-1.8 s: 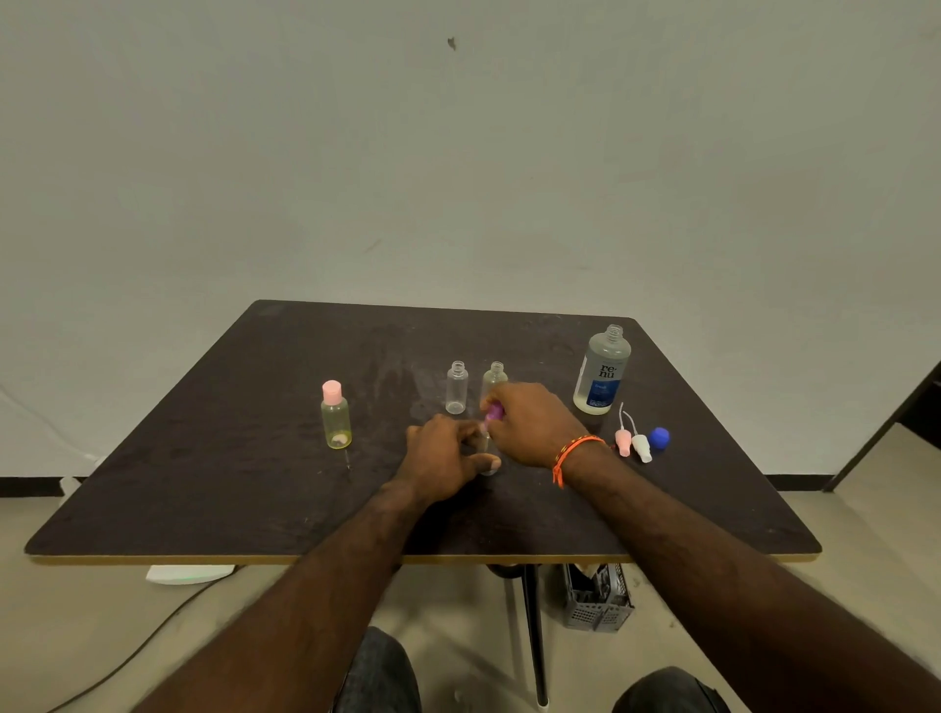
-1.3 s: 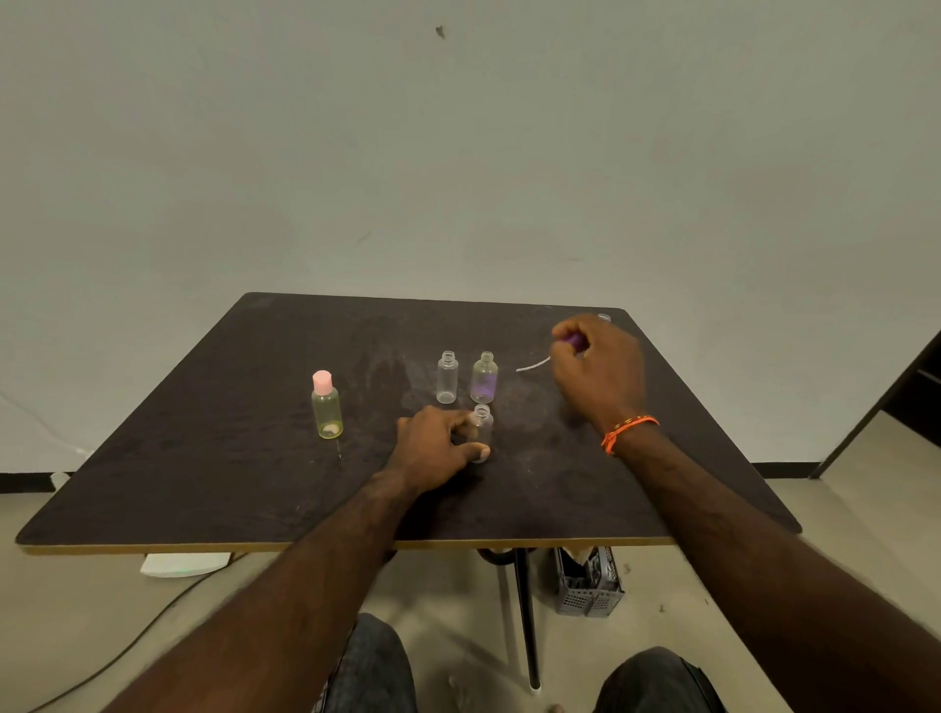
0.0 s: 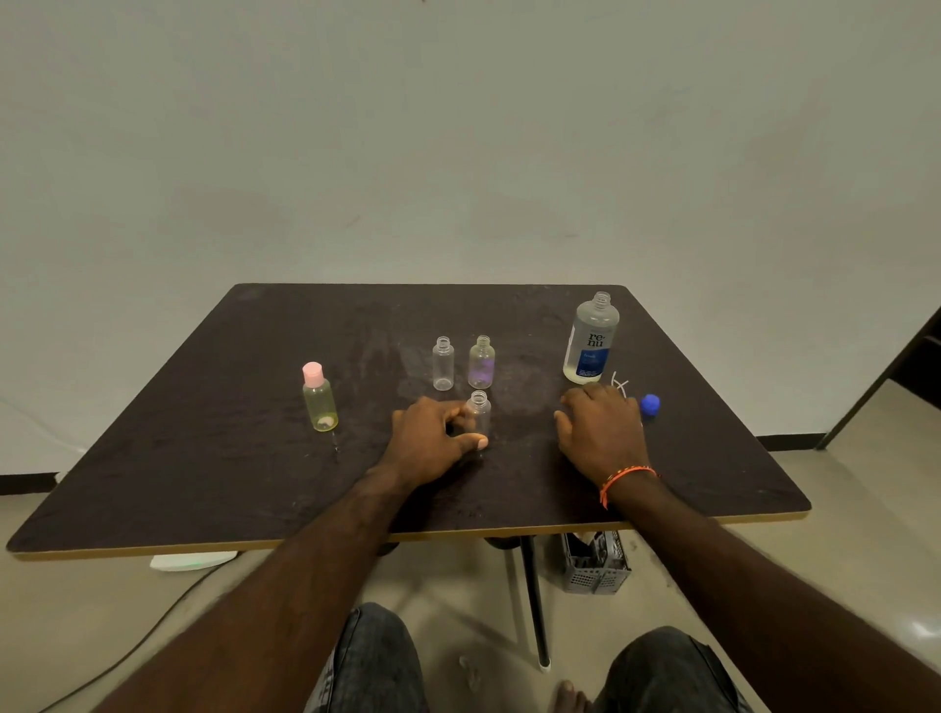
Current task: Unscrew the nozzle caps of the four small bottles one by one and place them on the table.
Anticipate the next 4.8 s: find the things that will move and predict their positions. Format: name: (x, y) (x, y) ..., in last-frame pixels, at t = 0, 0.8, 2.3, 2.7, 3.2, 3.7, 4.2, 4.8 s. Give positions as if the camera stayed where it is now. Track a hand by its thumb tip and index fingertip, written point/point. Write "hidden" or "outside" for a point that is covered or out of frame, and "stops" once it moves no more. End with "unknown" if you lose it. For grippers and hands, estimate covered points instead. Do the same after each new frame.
small clear bottle: (476, 418) (417, 367) stops
small yellowish bottle: (319, 404) (319, 404) (326, 405) (420, 421) (464, 419) stops
pink bottle cap: (313, 373) (313, 373) (324, 375) (421, 393) (471, 391) (465, 397) (466, 399) (470, 390)
left hand: (486, 436)/(469, 433) (418, 377)/(412, 381) (346, 410)/(329, 396) (436, 436)/(428, 416) (480, 433)/(463, 409) (478, 435)/(467, 427) stops
right hand: (558, 412)/(567, 406) (449, 402)/(431, 374) (383, 428)/(367, 383) (445, 423)/(430, 393) (455, 390)/(471, 394) (460, 411)/(454, 379) (461, 413)/(444, 390) (458, 401)/(455, 367)

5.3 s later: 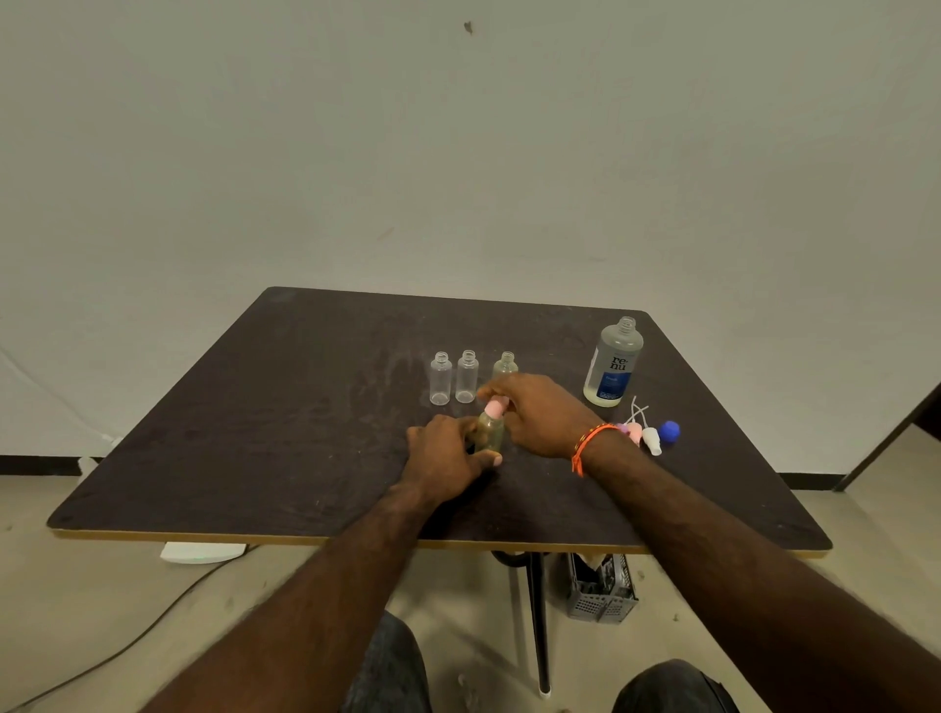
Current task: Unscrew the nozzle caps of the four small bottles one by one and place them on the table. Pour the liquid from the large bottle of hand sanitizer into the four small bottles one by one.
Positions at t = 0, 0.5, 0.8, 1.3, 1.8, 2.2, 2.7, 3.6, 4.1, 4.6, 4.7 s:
small yellowish bottle: (488, 432) (489, 431) (489, 431) (455, 415) (451, 409) (451, 409) (451, 409) (451, 409) (451, 409) (459, 419) (456, 423)
pink bottle cap: (496, 407) (575, 390) (588, 427) (591, 423) (590, 424) (589, 425) (589, 425) hidden hidden hidden hidden
large hand sanitizer bottle: (613, 363) (613, 363) (613, 363) (613, 363) (613, 363) (613, 363) (611, 358) (552, 413) stops
left hand: (501, 452)/(488, 441) (498, 449)/(482, 444) (496, 450)/(476, 449) (465, 434)/(450, 422) (491, 411)/(447, 391) (613, 388)/(588, 339) (613, 369)/(613, 330) (549, 425)/(542, 381) (481, 392)/(459, 349) (477, 426)/(459, 416) (471, 428)/(455, 426)
right hand: (500, 415)/(481, 396) (571, 386)/(574, 385) (582, 423)/(588, 415) (577, 417)/(592, 402) (591, 404)/(595, 392) (631, 380)/(655, 342) (605, 372)/(617, 332) (545, 428)/(561, 379) (545, 430)/(560, 383) (532, 421)/(557, 374) (527, 419)/(552, 372)

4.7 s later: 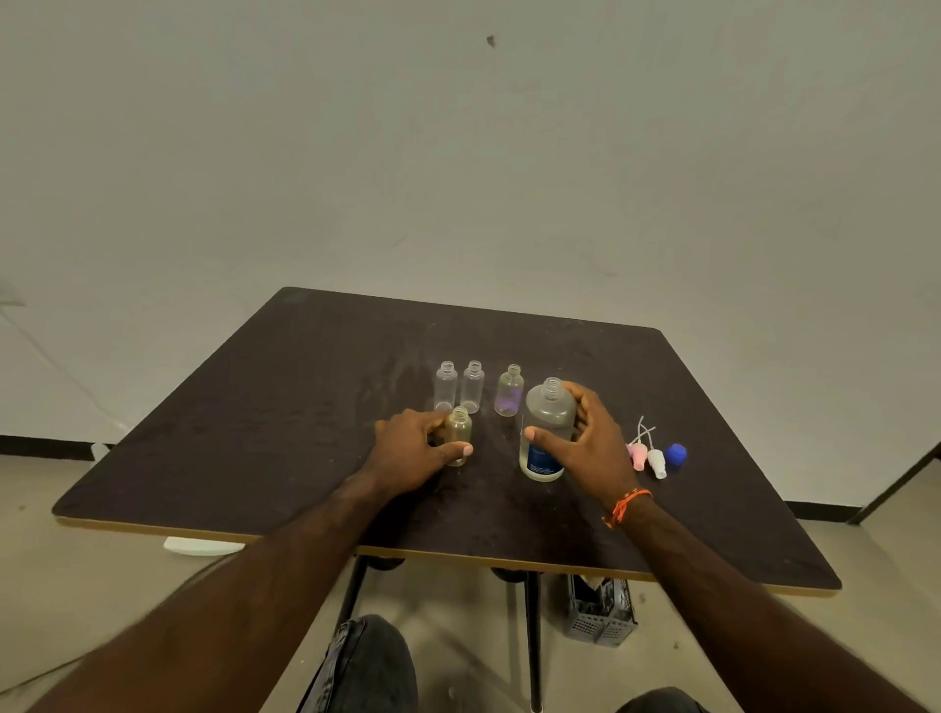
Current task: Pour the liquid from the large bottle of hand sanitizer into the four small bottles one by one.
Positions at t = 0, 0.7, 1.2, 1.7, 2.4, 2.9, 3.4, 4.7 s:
large hand sanitizer bottle: (547, 431) (509, 419) stops
right hand: (529, 435)/(557, 389) (499, 443)/(505, 377) (498, 453)/(498, 386) (503, 447)/(498, 381) (508, 448)/(499, 382) stops

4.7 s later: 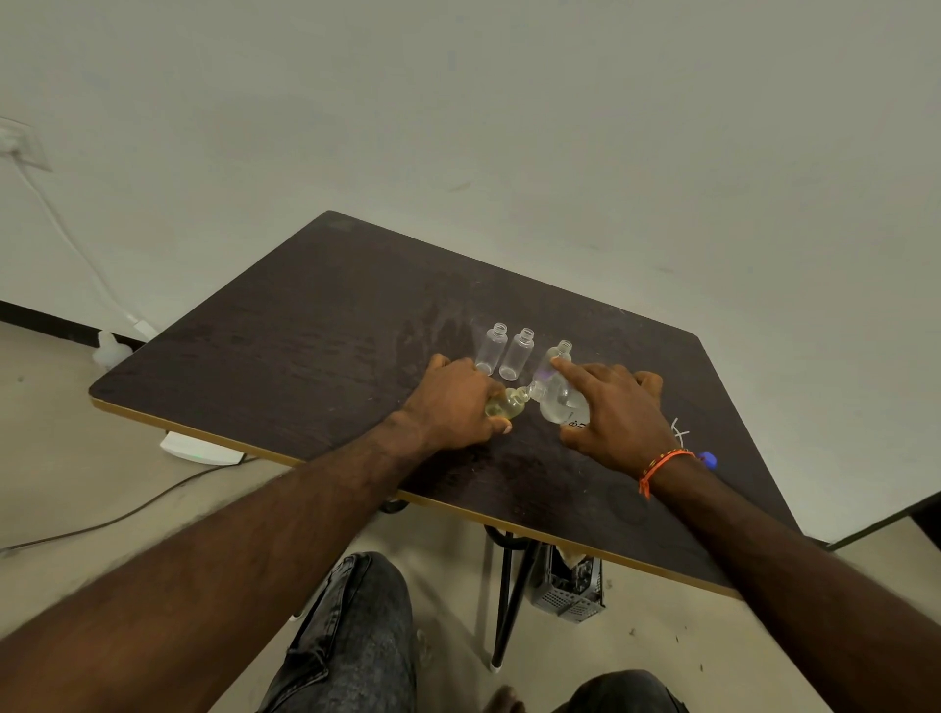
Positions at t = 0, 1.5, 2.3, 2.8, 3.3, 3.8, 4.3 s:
small yellowish bottle: (506, 404) (504, 401) (490, 401) (487, 405) (462, 379) (434, 336) (438, 335)
large hand sanitizer bottle: (563, 401) (559, 401) (587, 403) (592, 404) stops
left hand: (511, 420)/(502, 388) (509, 421)/(495, 393) (503, 418)/(484, 395) (493, 426)/(475, 402) (466, 398)/(456, 372) (437, 353)/(424, 332) (497, 368)/(499, 337)
right hand: (559, 424)/(560, 353) (554, 428)/(557, 359) (574, 401)/(610, 362) (579, 413)/(640, 372) (482, 417)/(475, 380) (457, 383)/(442, 341) (531, 412)/(524, 401)

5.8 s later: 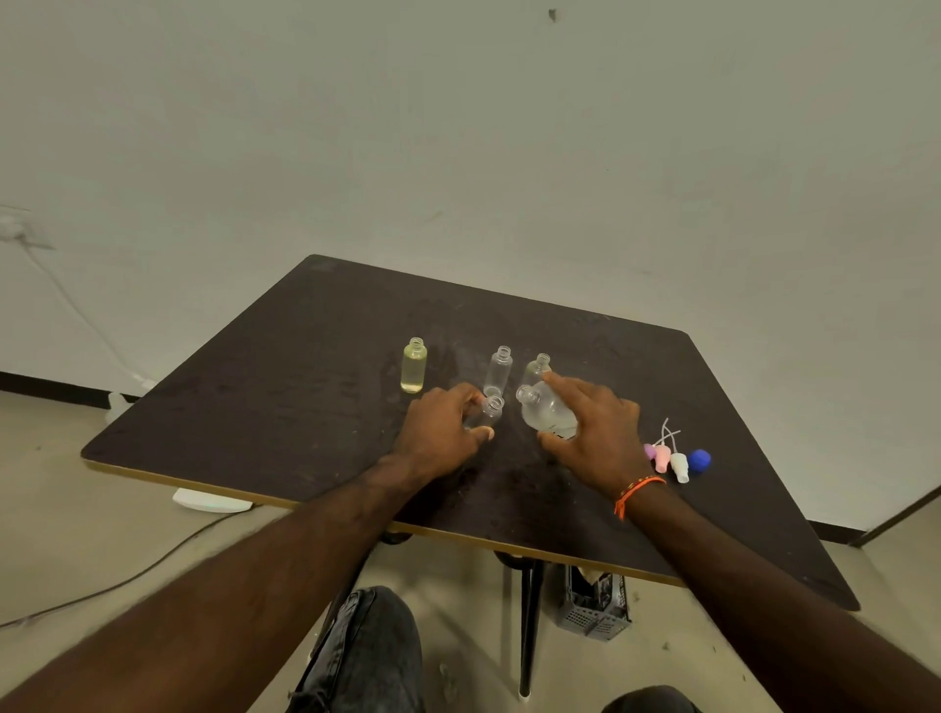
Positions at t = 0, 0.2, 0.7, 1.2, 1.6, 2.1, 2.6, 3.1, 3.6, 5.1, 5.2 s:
small clear bottle: (484, 415) (489, 417) (488, 414) (493, 415) (493, 415) (494, 415) (492, 415) (483, 411) (476, 404) (465, 363) (465, 363)
large hand sanitizer bottle: (550, 412) (545, 414) (547, 409) (550, 408) (548, 406) (548, 407) (546, 407) (537, 402) (563, 415) stops
left hand: (492, 431)/(480, 404) (496, 432)/(484, 400) (497, 431)/(486, 399) (498, 431)/(487, 399) (498, 432)/(486, 399) (497, 431)/(486, 398) (496, 431)/(485, 397) (491, 428)/(476, 399) (486, 411)/(469, 391) (522, 369)/(490, 344) (521, 369)/(495, 353)
right hand: (542, 429)/(548, 369) (540, 429)/(539, 370) (547, 428)/(537, 369) (552, 428)/(539, 369) (551, 428)/(539, 369) (550, 426)/(539, 366) (546, 428)/(536, 366) (524, 424)/(536, 368) (550, 415)/(588, 374) stops

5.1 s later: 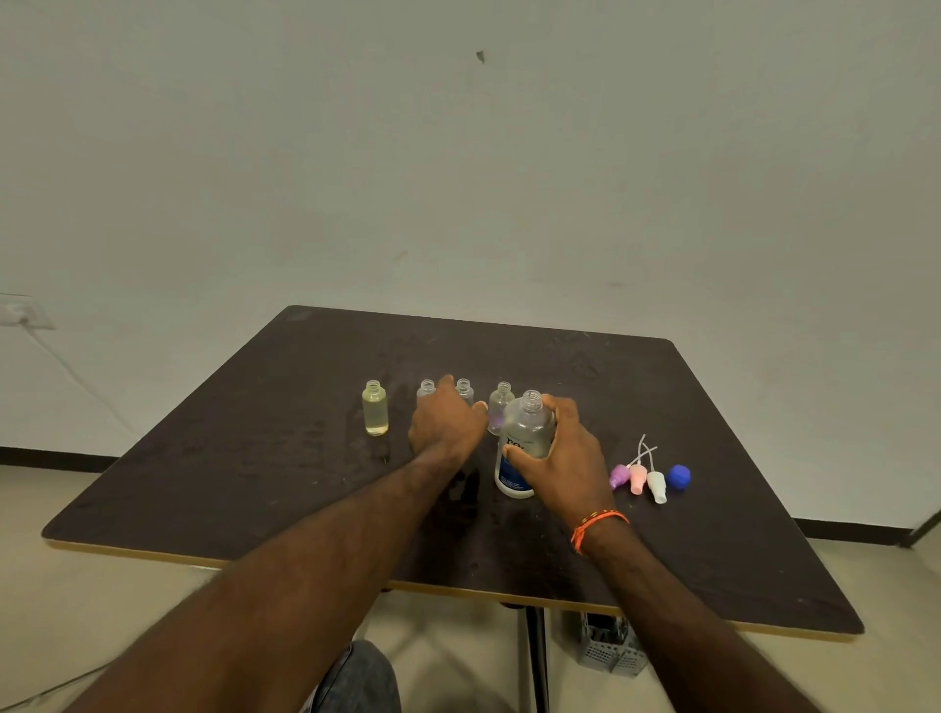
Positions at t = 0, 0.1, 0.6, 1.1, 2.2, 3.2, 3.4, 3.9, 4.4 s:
small clear bottle: (465, 395) (464, 395) (470, 419) (436, 449) (455, 449) stops
large hand sanitizer bottle: (523, 444) (524, 445) (524, 443) (520, 445) (506, 441) (505, 434) stops
left hand: (480, 401)/(448, 378) (479, 400)/(455, 387) (474, 415)/(465, 416) (445, 450)/(438, 451) (460, 465)/(454, 425) (459, 466)/(452, 423) (459, 466)/(452, 424) (455, 466)/(451, 430) (453, 463)/(447, 422)
right hand: (509, 449)/(542, 401) (509, 450)/(542, 401) (508, 451)/(540, 399) (503, 451)/(541, 403) (507, 460)/(496, 400) (515, 450)/(493, 396) stops

